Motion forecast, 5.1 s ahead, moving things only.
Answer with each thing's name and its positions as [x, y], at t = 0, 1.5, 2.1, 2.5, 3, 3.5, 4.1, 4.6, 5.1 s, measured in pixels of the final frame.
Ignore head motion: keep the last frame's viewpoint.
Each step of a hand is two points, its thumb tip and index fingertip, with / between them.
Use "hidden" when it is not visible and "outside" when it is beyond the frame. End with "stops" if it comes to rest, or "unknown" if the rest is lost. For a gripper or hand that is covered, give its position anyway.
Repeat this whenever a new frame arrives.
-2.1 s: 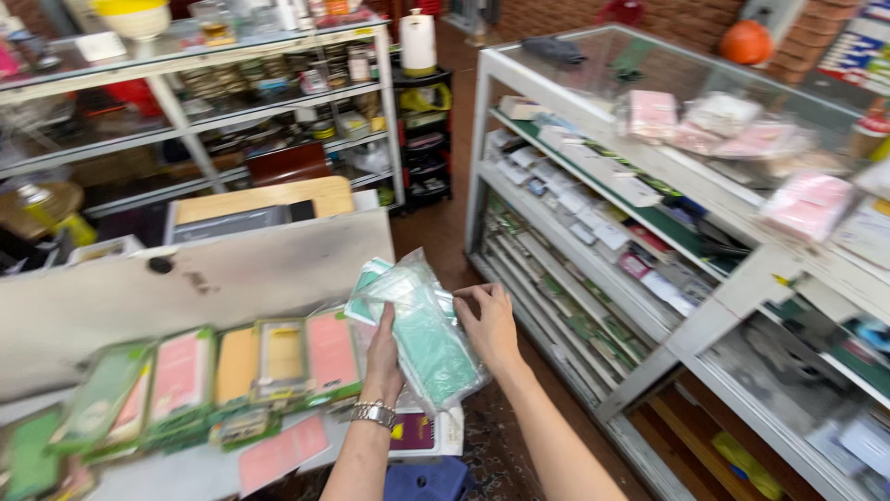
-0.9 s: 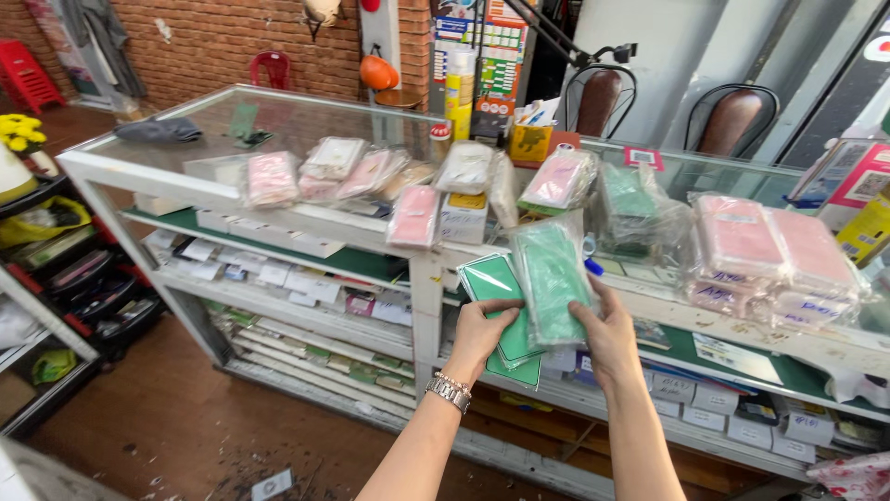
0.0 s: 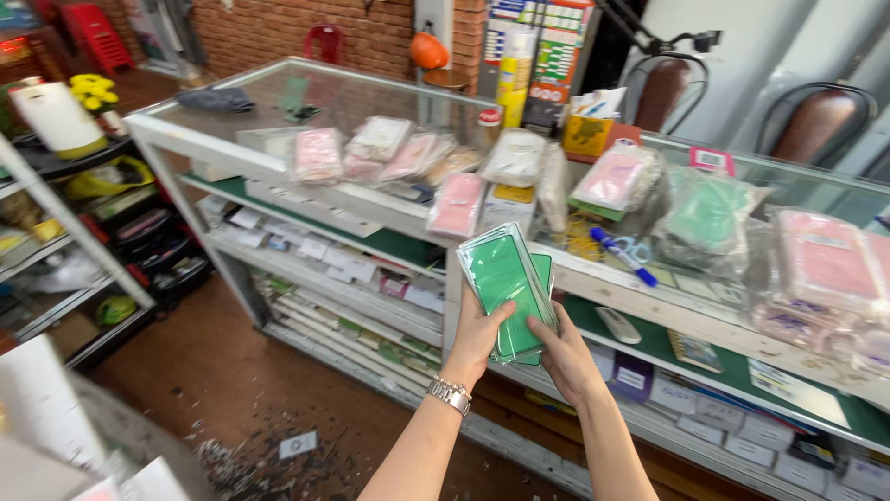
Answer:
stack of green phone skin sheets: [505, 294] outside outside outside outside outside outside outside outside
left hand: [514, 306]/[484, 260] outside outside outside outside outside outside outside outside
right hand: [536, 318]/[533, 303] outside outside outside outside outside outside outside outside

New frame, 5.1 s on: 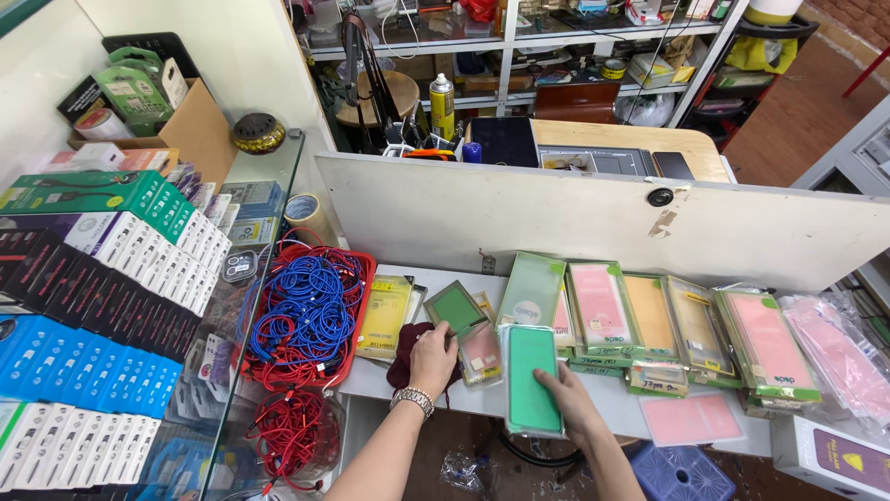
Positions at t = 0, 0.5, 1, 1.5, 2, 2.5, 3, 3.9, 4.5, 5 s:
stack of green phone skin sheets: [533, 379] [488, 374] [483, 380] [489, 385] [488, 381] [459, 347] hidden hidden hidden hidden
clear flat box with green insert: [456, 310] [456, 312] [457, 312] [448, 320] [450, 311] [422, 308] [445, 301] [433, 325] [443, 337] [608, 340]
left hand: [455, 338]/[450, 335] [460, 339]/[455, 339] [463, 342]/[458, 341] [457, 356]/[452, 354] [415, 320]/[433, 314] [384, 302]/[431, 288] [409, 289]/[451, 281] [398, 310]/[441, 312] [419, 319]/[461, 326] [596, 367]/[591, 348]
right hand: [538, 372]/[535, 365] [493, 369]/[509, 355] [485, 372]/[508, 336] [487, 381]/[490, 326] [482, 364]/[489, 324] [478, 342]/[485, 325] [486, 321]/[492, 312] [464, 330]/[462, 321] [481, 342]/[477, 336] [657, 394]/[655, 366]

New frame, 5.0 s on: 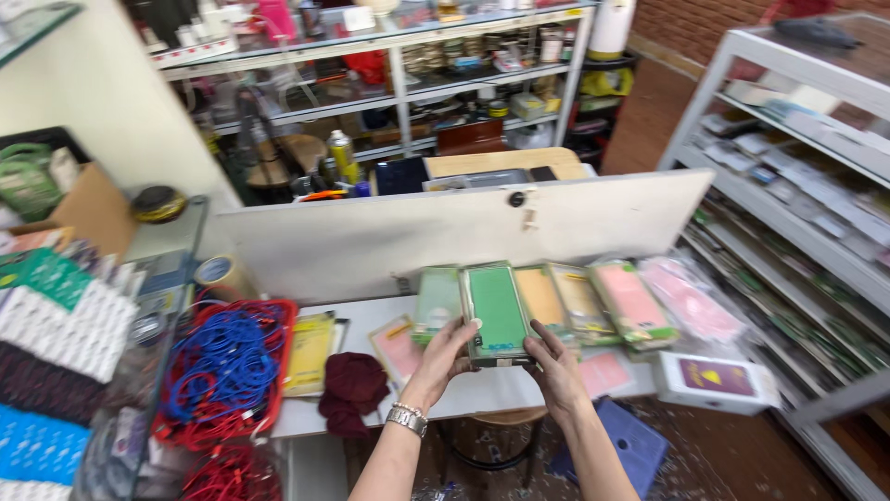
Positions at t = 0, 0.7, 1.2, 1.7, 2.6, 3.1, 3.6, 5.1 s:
clear flat box with green insert: [495, 313] [838, 399] outside outside [805, 218] [807, 173] outside outside
left hand: [472, 328]/[474, 319] [806, 428]/[795, 397] outside/[886, 371] outside [807, 215]/[795, 216] [800, 158]/[784, 170] outside outside
right hand: [528, 341]/[530, 323] [872, 451]/[849, 427] outside outside [822, 238]/[806, 242] [828, 188]/[810, 194] outside outside

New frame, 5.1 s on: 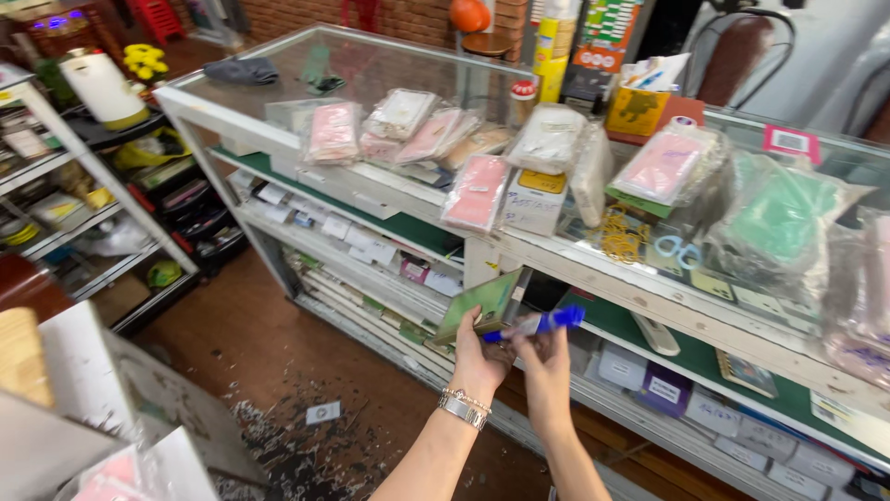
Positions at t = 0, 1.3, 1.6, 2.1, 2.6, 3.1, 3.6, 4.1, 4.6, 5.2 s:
clear flat box with green insert: [480, 306] [436, 327] [442, 327] [448, 329] [449, 326] [451, 325] [451, 324] [449, 324] [445, 310] [423, 317]
blue marker pen: [537, 324] [522, 399] [519, 404] [522, 402] [528, 398] [533, 392] [534, 392] [537, 384] [550, 373] [460, 398]
left hand: [475, 302]/[499, 307] [425, 328]/[419, 350] [430, 325]/[427, 347] [436, 325]/[441, 342] [436, 323]/[438, 341] [438, 322]/[435, 341] [438, 322]/[435, 338] [437, 322]/[435, 339] [424, 315]/[426, 338] [416, 315]/[421, 337]
right hand: [516, 339]/[525, 322] [481, 369]/[491, 364] [480, 370]/[492, 369] [479, 373]/[490, 369] [485, 366]/[498, 364] [489, 362]/[501, 361] [488, 362]/[501, 361] [492, 357]/[504, 355] [498, 354]/[506, 349] [431, 392]/[442, 370]

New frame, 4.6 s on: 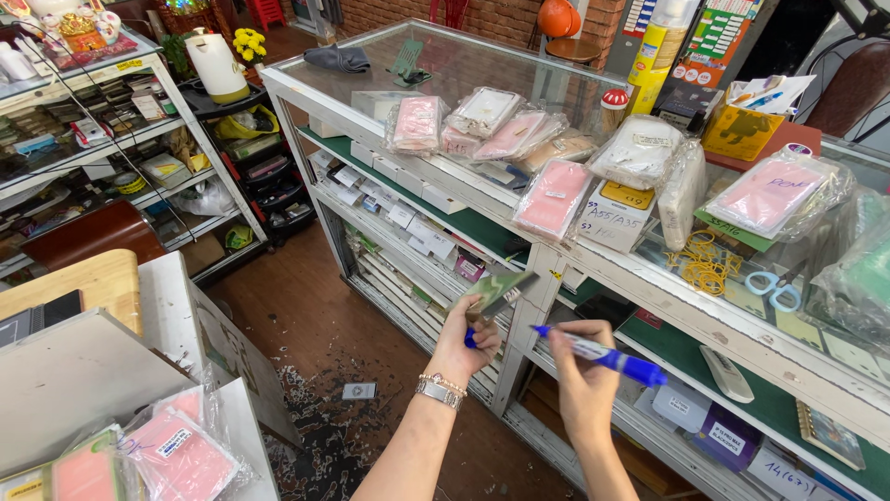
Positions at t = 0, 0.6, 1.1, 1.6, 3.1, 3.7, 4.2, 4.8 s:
clear flat box with green insert: [498, 292] [474, 297] [484, 285] [507, 282] [469, 319] [332, 249] [310, 213] [319, 222]
blue marker pen: [601, 355] [509, 366] [518, 351] [533, 353] [688, 263] hidden hidden hidden
left hand: [477, 294]/[476, 316] [468, 294]/[470, 316] [476, 286]/[482, 309] [496, 285]/[498, 309] [456, 321]/[461, 330] [326, 274]/[351, 282] [311, 250]/[312, 254] [320, 255]/[322, 255]
right hand: [548, 336]/[556, 332] [480, 360]/[493, 342] [487, 340]/[498, 333] [503, 335]/[513, 332] [519, 309]/[510, 314] [396, 282]/[391, 286] [355, 259]/[356, 263] [350, 258]/[352, 260]

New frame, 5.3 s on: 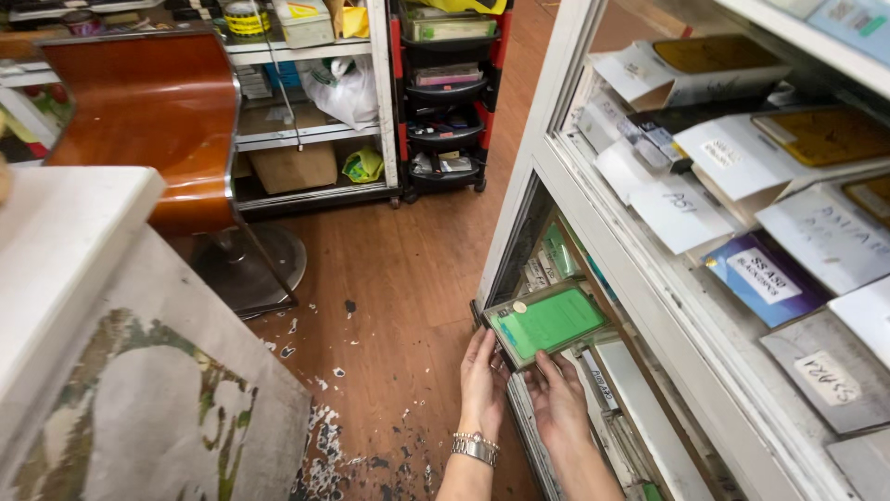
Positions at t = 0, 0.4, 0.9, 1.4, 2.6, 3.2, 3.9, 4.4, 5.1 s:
clear flat box with green insert: [547, 324] [560, 336] [580, 312] [582, 314] [582, 314] hidden hidden hidden hidden
left hand: [487, 334]/[489, 324] [506, 330]/[507, 320] [573, 312]/[559, 290] [565, 337]/[565, 314] [504, 354]/[514, 343] [506, 488]/[601, 422] unknown
right hand: [540, 358]/[544, 352] [553, 354]/[562, 351] [588, 340]/[613, 325] [606, 336]/[610, 326] [558, 369]/[556, 353] [839, 403]/[720, 328] unknown

